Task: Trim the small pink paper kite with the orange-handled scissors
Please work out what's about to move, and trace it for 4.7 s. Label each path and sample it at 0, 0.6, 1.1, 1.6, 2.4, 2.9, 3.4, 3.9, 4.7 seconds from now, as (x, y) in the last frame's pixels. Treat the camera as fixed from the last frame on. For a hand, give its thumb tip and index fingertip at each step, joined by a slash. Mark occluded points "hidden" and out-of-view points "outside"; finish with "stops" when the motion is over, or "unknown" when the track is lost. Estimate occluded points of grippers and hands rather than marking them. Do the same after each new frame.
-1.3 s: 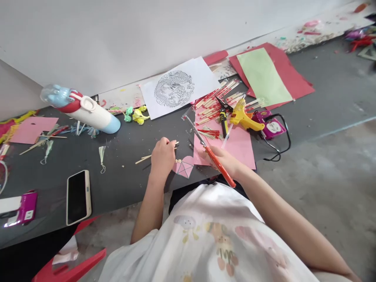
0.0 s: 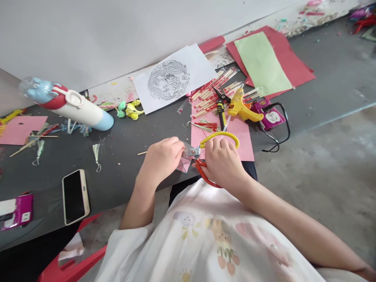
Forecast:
scissors with orange and yellow handles: (199, 153) (217, 145) (216, 147) (220, 146) (221, 150) (209, 157) (208, 157) (209, 155) (221, 149)
thin wooden stick: (169, 150) (171, 150) (153, 163) stops
left hand: (180, 149)/(181, 153) (171, 147)/(173, 150) (181, 148)/(182, 150) (172, 148)/(173, 148) (180, 150)/(182, 151) (189, 156)/(188, 150) (189, 161)/(190, 154) (189, 157)/(188, 154) (186, 142)/(186, 142)
right hand: (195, 161)/(210, 150) (212, 153)/(229, 146) (210, 155)/(225, 150) (214, 154)/(227, 150) (214, 161)/(223, 159) (205, 168)/(212, 157) (205, 167)/(215, 156) (205, 164)/(214, 156) (216, 157)/(224, 156)

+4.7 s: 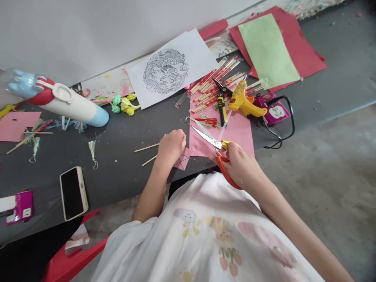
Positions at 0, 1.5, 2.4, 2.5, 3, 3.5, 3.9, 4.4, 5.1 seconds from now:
scissors with orange and yellow handles: (220, 146) (213, 151) (225, 126) (224, 126) (223, 129) (225, 131) (217, 149) (214, 150) (214, 150)
thin wooden stick: (155, 157) (167, 142) (190, 156) (191, 156) (191, 155) (177, 154) (175, 146) (173, 147) (175, 150)
left hand: (184, 138)/(184, 139) (164, 144)/(166, 145) (184, 161)/(184, 161) (185, 161)/(184, 161) (186, 161)/(186, 162) (183, 151)/(186, 148) (178, 148)/(179, 144) stops
right hand: (214, 154)/(223, 154) (207, 163)/(218, 162) (209, 149)/(214, 145) (209, 150)/(214, 145) (211, 148)/(213, 143) (212, 149)/(219, 146) (209, 165)/(221, 158) (208, 166)/(218, 156) (211, 163)/(218, 153)

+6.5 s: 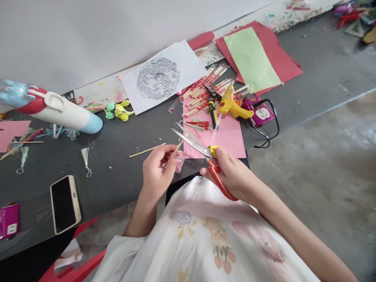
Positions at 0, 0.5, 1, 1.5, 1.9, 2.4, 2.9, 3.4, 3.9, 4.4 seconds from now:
scissors with orange and yellow handles: (209, 154) (209, 156) (210, 156) (210, 156) (209, 156) (204, 158) (191, 168) (167, 187) (168, 188) (177, 169)
thin wooden stick: (172, 155) (174, 154) (175, 154) (175, 154) (175, 154) (174, 153) (163, 162) (142, 180) (141, 184) (150, 165)
left hand: (176, 155)/(177, 150) (177, 155)/(180, 152) (177, 155)/(180, 151) (177, 155)/(180, 152) (177, 156)/(180, 153) (173, 157)/(176, 154) (161, 168)/(164, 165) (138, 189)/(142, 186) (137, 190)/(140, 188) (148, 172)/(152, 169)
right hand: (202, 168)/(211, 162) (203, 169)/(214, 166) (204, 170)/(215, 166) (204, 169)/(215, 166) (204, 169)/(214, 167) (197, 167)/(208, 168) (182, 178)/(197, 179) (157, 198)/(172, 195) (157, 194)/(173, 196) (172, 174)/(182, 177)

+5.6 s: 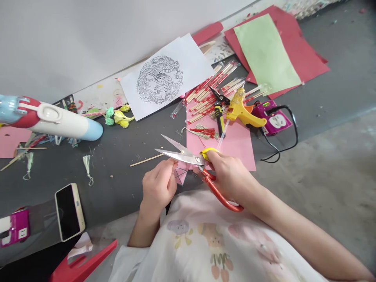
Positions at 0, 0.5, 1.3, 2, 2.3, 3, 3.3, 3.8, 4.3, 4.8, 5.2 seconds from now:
left hand: (170, 167)/(177, 161) (170, 170)/(177, 166) (174, 169)/(179, 168) (175, 168)/(177, 180) (175, 170)/(178, 178) (178, 168)/(181, 167) (175, 168)/(180, 165) (176, 169)/(179, 173) (177, 168)/(180, 172) (177, 168)/(177, 183) (178, 168)/(177, 185)
right hand: (197, 170)/(204, 164) (189, 186)/(200, 165) (197, 172)/(206, 167) (192, 187)/(203, 162) (191, 187)/(203, 165) (195, 172)/(207, 165) (190, 180)/(204, 165) (189, 188)/(202, 166) (195, 174)/(208, 170) (192, 186)/(203, 163) (193, 187)/(203, 167)

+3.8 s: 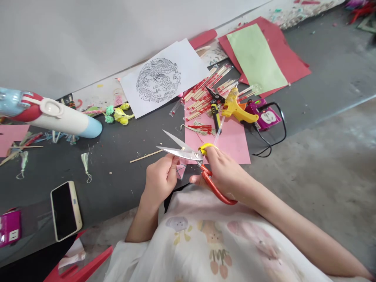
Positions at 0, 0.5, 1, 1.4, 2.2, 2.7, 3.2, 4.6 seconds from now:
left hand: (176, 160)/(178, 165) (177, 159)/(179, 164) (177, 158)/(177, 174) (178, 158)/(176, 175) (179, 159)/(181, 170) (178, 160)/(180, 167) (178, 159)/(179, 173) (180, 159)/(182, 173)
right hand: (189, 177)/(200, 158) (194, 164)/(206, 161) (191, 175)/(201, 155) (192, 176)/(201, 158) (194, 173)/(204, 154) (195, 167)/(206, 158) (194, 169)/(204, 157) (197, 165)/(206, 158)

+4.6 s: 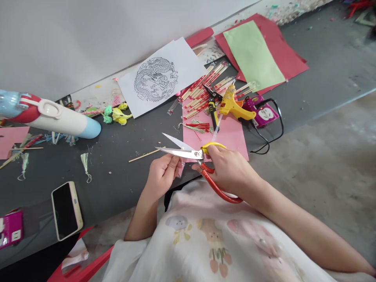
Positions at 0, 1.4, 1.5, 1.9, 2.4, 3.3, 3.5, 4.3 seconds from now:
left hand: (177, 157)/(179, 171) (176, 159)/(180, 161) (176, 159)/(180, 160) (177, 157)/(179, 164) (178, 159)/(177, 176) (179, 157)/(182, 161) (176, 160)/(179, 152) (177, 160)/(181, 161)
right hand: (194, 163)/(204, 156) (192, 164)/(203, 157) (193, 163)/(203, 157) (191, 167)/(202, 154) (192, 173)/(202, 154) (195, 163)/(207, 154) (193, 165)/(204, 153) (195, 167)/(205, 154)

